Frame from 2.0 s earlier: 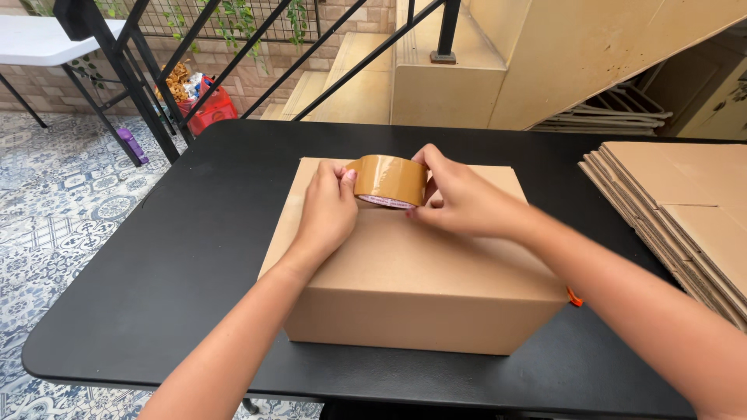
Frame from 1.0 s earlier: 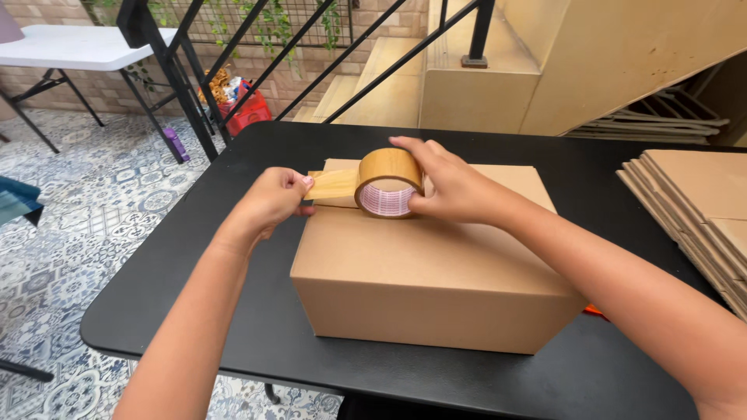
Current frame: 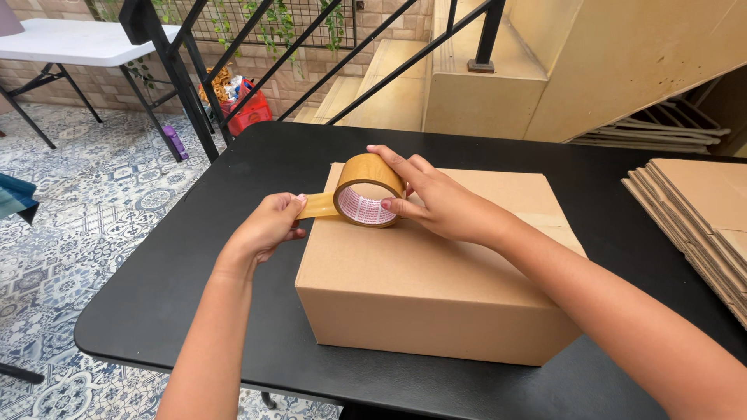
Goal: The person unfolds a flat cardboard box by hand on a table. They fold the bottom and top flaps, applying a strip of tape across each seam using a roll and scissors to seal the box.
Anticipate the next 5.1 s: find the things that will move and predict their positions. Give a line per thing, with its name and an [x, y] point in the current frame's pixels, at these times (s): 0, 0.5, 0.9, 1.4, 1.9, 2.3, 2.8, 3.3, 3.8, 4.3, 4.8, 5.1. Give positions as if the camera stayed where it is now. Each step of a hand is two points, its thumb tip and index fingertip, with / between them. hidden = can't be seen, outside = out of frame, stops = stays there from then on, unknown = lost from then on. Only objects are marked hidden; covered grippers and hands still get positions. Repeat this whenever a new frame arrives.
brown cardboard box: [438, 264] [438, 264] [438, 264] [438, 264] [438, 264] [438, 264] [438, 264] [438, 264] [438, 264] [417, 270] [447, 241] [467, 236]
roll of brown packing tape: [369, 191] [370, 192] [373, 193] [371, 194] [400, 194] [464, 202] [658, 231] [639, 245] [624, 252] [619, 285] [511, 343] [462, 335]
left hand: [305, 195]/[314, 211] [314, 205]/[317, 224] [291, 206]/[293, 181] [326, 237]/[303, 191] [393, 247]/[325, 185] [394, 249]/[341, 194] [393, 248]/[353, 202] [396, 247]/[357, 202] [402, 247]/[363, 204] [640, 360]/[572, 241] [459, 316]/[516, 271] [399, 302]/[489, 268]
right hand: [381, 199]/[377, 146] [380, 202]/[376, 146] [385, 202]/[380, 147] [382, 206]/[379, 151] [429, 198]/[401, 138] [490, 200]/[450, 160] [693, 230]/[663, 182] [659, 238]/[647, 201] [638, 253]/[632, 216] [645, 291]/[634, 248] [503, 385]/[537, 326] [450, 378]/[466, 333]

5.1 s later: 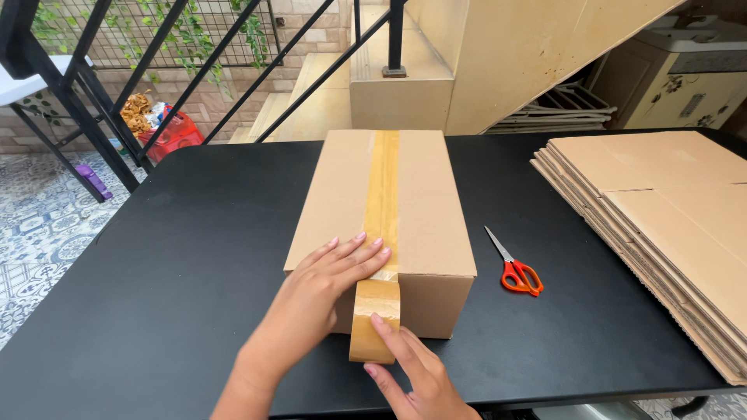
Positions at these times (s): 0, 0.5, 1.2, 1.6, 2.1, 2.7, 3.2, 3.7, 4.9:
roll of brown packing tape: [375, 323] [395, 312] [396, 316] [394, 335] [395, 333] [397, 337] [402, 335] [403, 338] [513, 300]
orange-handled scissors: [514, 265] [514, 265] [514, 265] [508, 260] [508, 268] [482, 297] [457, 291] [458, 288] [591, 299]
left hand: [317, 304]/[392, 257] [392, 329]/[364, 285] [397, 322]/[366, 290] [394, 334]/[371, 306] [393, 324]/[375, 295] [396, 324]/[385, 301] [402, 325]/[391, 303] [403, 326]/[392, 307] [541, 330]/[548, 296]
right hand: [369, 367]/[376, 320] [399, 349]/[387, 311] [487, 314]/[480, 300] [512, 278]/[523, 279] [524, 281]/[533, 282] [519, 306]/[495, 303] [490, 299]/[468, 296] [492, 288]/[469, 291] [592, 322]/[606, 311]

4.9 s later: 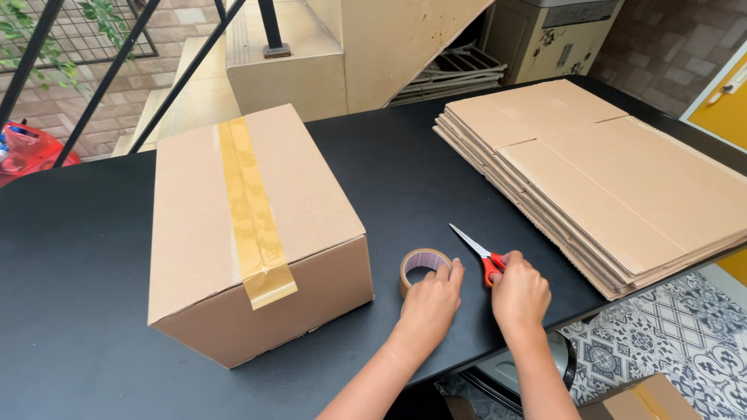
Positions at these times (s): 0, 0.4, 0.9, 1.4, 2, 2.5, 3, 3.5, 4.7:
brown cardboard box: [254, 231] [254, 231] [254, 231] [254, 231] [254, 231] [254, 231] [254, 231] [255, 222] [207, 182]
roll of brown packing tape: [425, 273] [428, 262] [390, 282] stops
orange-handled scissors: [488, 258] [479, 257] [437, 275] stops
left hand: [454, 295]/[455, 262] [455, 285]/[460, 247] [348, 312]/[352, 290] [247, 304]/[262, 304] [260, 300]/[268, 309] [272, 317]/[280, 333] [252, 271]/[250, 242] [214, 327]/[244, 264] [235, 387]/[200, 314]
right hand: [498, 275]/[508, 262] [488, 276]/[502, 266] [456, 256]/[444, 261] [285, 285]/[285, 291] [286, 289]/[290, 294] [265, 274]/[263, 237] [269, 273]/[261, 244] [391, 251]/[372, 241] [327, 239]/[328, 168]

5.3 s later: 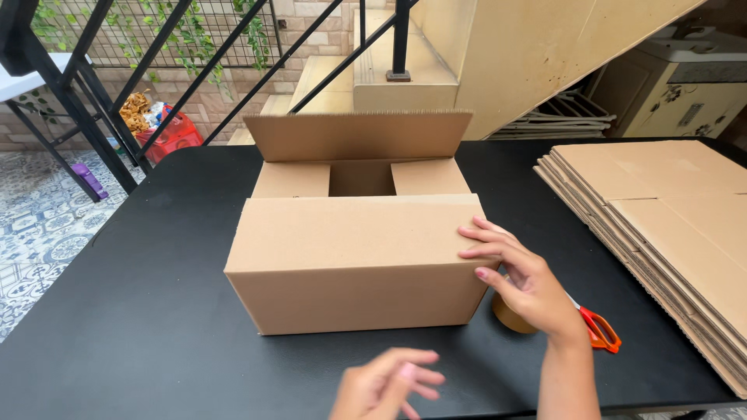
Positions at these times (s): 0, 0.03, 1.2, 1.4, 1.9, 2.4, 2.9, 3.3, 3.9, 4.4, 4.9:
brown cardboard box: [362, 233] [362, 233] [367, 256] stops
roll of brown packing tape: [511, 314] [511, 314] [511, 314] [511, 314] [531, 297] [495, 167] [251, 196] [235, 197] [224, 203] [213, 193] [215, 195]
left hand: [417, 368]/[440, 364] [401, 358]/[425, 352] [375, 229]/[362, 197] [373, 238]/[363, 206] unknown
right hand: [476, 270]/[459, 257] [479, 269]/[461, 258] [485, 265]/[474, 259] [492, 277]/[482, 266] [545, 295]/[560, 344] [539, 162]/[558, 157] [274, 192]/[270, 172] [265, 184]/[242, 176] [251, 180]/[224, 186] [270, 201]/[245, 145] [262, 195]/[231, 151]

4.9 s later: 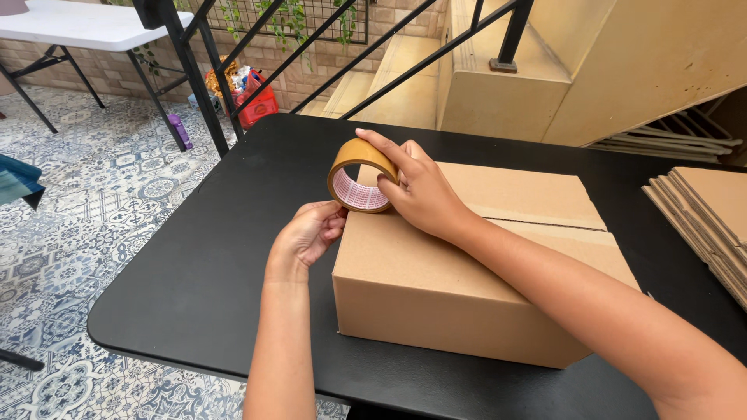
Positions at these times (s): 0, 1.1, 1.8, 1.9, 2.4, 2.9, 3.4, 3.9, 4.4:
roll of brown packing tape: [363, 176] [370, 175] [371, 177] [373, 175] [375, 174] [432, 191] [538, 177] [680, 218] [693, 248]
left hand: [345, 203]/[347, 206] [347, 207]/[352, 215] [334, 209]/[359, 202] [348, 227]/[355, 230] [557, 278]/[513, 224] [553, 274]/[494, 220] [558, 279]/[501, 223] [555, 276]/[504, 221] [558, 276]/[507, 239]
right hand: [383, 179]/[364, 131] [382, 172]/[370, 135] [389, 177]/[372, 134] [391, 176]/[375, 132] [394, 186]/[378, 139] [459, 188]/[418, 151] [554, 174]/[513, 135] [719, 217]/[687, 178] [703, 232]/[683, 206]

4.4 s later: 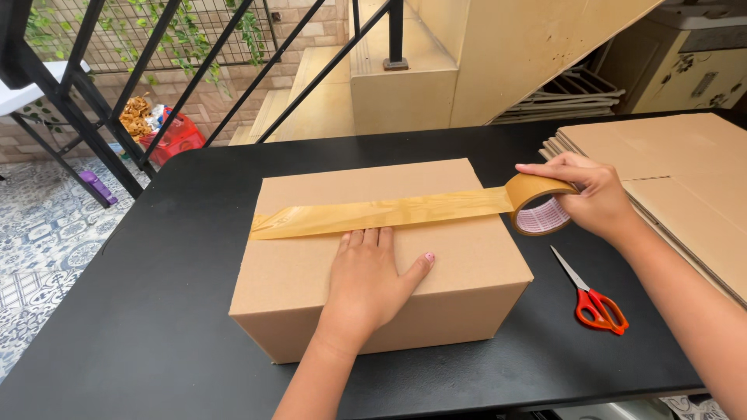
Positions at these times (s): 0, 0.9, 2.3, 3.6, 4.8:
brown cardboard box: [376, 259] [376, 259] [364, 256] [355, 250] [355, 250]
roll of brown packing tape: [540, 203] [522, 216] [517, 252] [381, 366] [390, 395]
orange-handled scissors: [588, 293] [588, 293] [588, 293] [588, 293] [502, 325]
left hand: [430, 256]/[390, 231] [420, 256]/[395, 239] [347, 216]/[309, 197] [384, 391]/[337, 366] [389, 382]/[405, 394]
right hand: [549, 186]/[525, 168] [529, 208]/[513, 187] [534, 249]/[514, 221] [528, 311]/[539, 288] [543, 369]/[512, 324]

